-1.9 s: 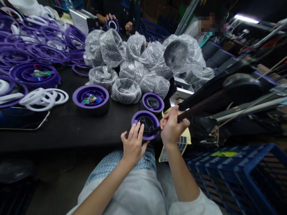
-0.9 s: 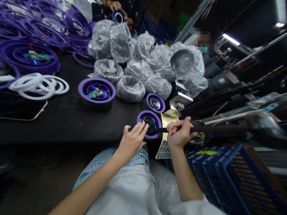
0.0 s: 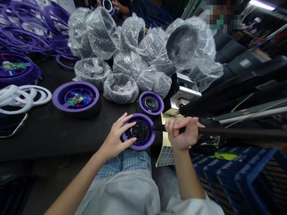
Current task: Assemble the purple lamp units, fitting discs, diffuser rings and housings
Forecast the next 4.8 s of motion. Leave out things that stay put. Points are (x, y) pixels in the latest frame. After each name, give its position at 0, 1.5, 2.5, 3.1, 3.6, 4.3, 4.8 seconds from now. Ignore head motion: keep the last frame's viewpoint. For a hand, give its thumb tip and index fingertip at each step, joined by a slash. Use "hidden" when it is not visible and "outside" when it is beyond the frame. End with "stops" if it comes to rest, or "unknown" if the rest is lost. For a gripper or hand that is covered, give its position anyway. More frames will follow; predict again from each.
hammer with dark handle: (226, 132) (230, 157) (181, 102) (213, 155) (176, 146) (175, 135) (175, 135)
purple lamp unit with black disc: (139, 131) (139, 129) (141, 136) (143, 137) stops
left hand: (135, 138)/(136, 124) (130, 144)/(132, 113) (145, 153)/(131, 129) (143, 154)/(132, 132) (142, 153)/(132, 131) (142, 137)/(133, 121) (141, 137)/(135, 122)
right hand: (195, 117)/(176, 130) (203, 135)/(176, 143) (162, 111)/(155, 127) (177, 149)/(176, 141) (171, 147)/(177, 143) (148, 138)/(154, 123) (147, 138)/(154, 123)

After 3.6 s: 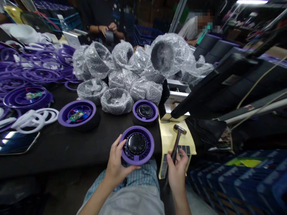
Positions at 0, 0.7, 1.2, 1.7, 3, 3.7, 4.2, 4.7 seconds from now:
hammer with dark handle: (174, 152) (169, 140) stops
purple lamp unit with black disc: (137, 145) (138, 145) (138, 145) (138, 145) (117, 120) stops
purple lamp housing with circuit board: (78, 115) (78, 115) (78, 115) (78, 115) (78, 114) (82, 141) (83, 141) (85, 139)
left hand: (138, 163)/(126, 140) (136, 145)/(127, 130) (135, 145)/(128, 131) (134, 146)/(127, 131) (74, 116)/(66, 106) (82, 154)/(68, 146) (84, 154)/(68, 145) (85, 154)/(67, 145)
right hand: (169, 154)/(178, 150) (142, 146)/(149, 130) (141, 146)/(148, 130) (140, 144)/(150, 130) unknown

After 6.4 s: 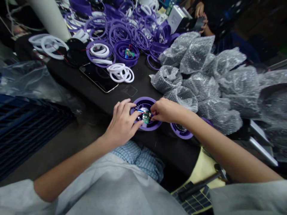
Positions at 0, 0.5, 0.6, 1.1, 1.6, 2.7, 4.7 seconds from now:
left hand: (143, 121)/(141, 114) (142, 114)/(143, 114) (141, 114)/(143, 114) (140, 115)/(140, 112) (142, 114)/(159, 102) (146, 117)/(159, 102) (117, 58)/(119, 55)
right hand: (153, 119)/(153, 117) (153, 115)/(152, 114) (153, 115)/(151, 114) (153, 115)/(150, 111) (156, 114)/(153, 111) (157, 117)/(152, 121) unknown

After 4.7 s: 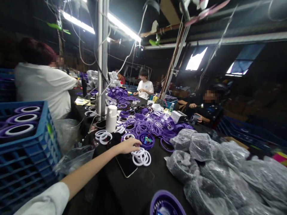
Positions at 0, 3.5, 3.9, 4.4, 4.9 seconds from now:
black LED disc with red wire: hidden (155, 177) outside outside outside
left hand: (140, 149)/(141, 146) (157, 169)/(155, 164) outside outside outside

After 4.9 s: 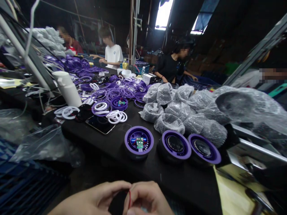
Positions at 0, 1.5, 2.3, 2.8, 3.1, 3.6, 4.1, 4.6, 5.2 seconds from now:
purple lamp housing with circuit board: (139, 142) (139, 141) (138, 142) (141, 142) (141, 141) (140, 141) (142, 152) stops
black LED disc with red wire: (119, 202) hidden hidden hidden hidden hidden hidden (148, 137) (146, 133)
left hand: outside/(134, 182) (135, 133)/(138, 126) (135, 132)/(138, 126) (140, 137)/(135, 126) (140, 137)/(134, 125) (139, 137)/(135, 126) (137, 142)/(135, 135) stops
right hand: outside (142, 137)/(141, 139) (142, 139)/(141, 141) (143, 138)/(149, 131) (143, 138)/(147, 131) (142, 138)/(146, 131) (143, 153)/(151, 139) (144, 153)/(152, 139) (145, 150)/(153, 139)

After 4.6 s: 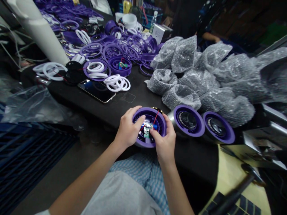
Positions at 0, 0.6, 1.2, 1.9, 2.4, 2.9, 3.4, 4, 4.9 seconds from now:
black LED disc with red wire: (158, 110) (156, 106) (155, 101) (153, 105) (154, 111) (151, 125) (149, 128) (149, 128) (146, 126)
left hand: (143, 115)/(143, 107) (143, 115)/(142, 107) (147, 117)/(143, 108) (151, 117)/(152, 106) (147, 119)/(142, 101) (142, 118)/(146, 107) (143, 116)/(149, 105) (137, 104)/(144, 95) (135, 107)/(139, 104)
right hand: (152, 128)/(162, 114) (155, 126)/(164, 114) (152, 102)/(146, 99) (160, 101)/(160, 95) (161, 115)/(161, 110) (162, 133)/(150, 123) (146, 140)/(143, 118) (145, 136)/(142, 119) (144, 133)/(143, 115)

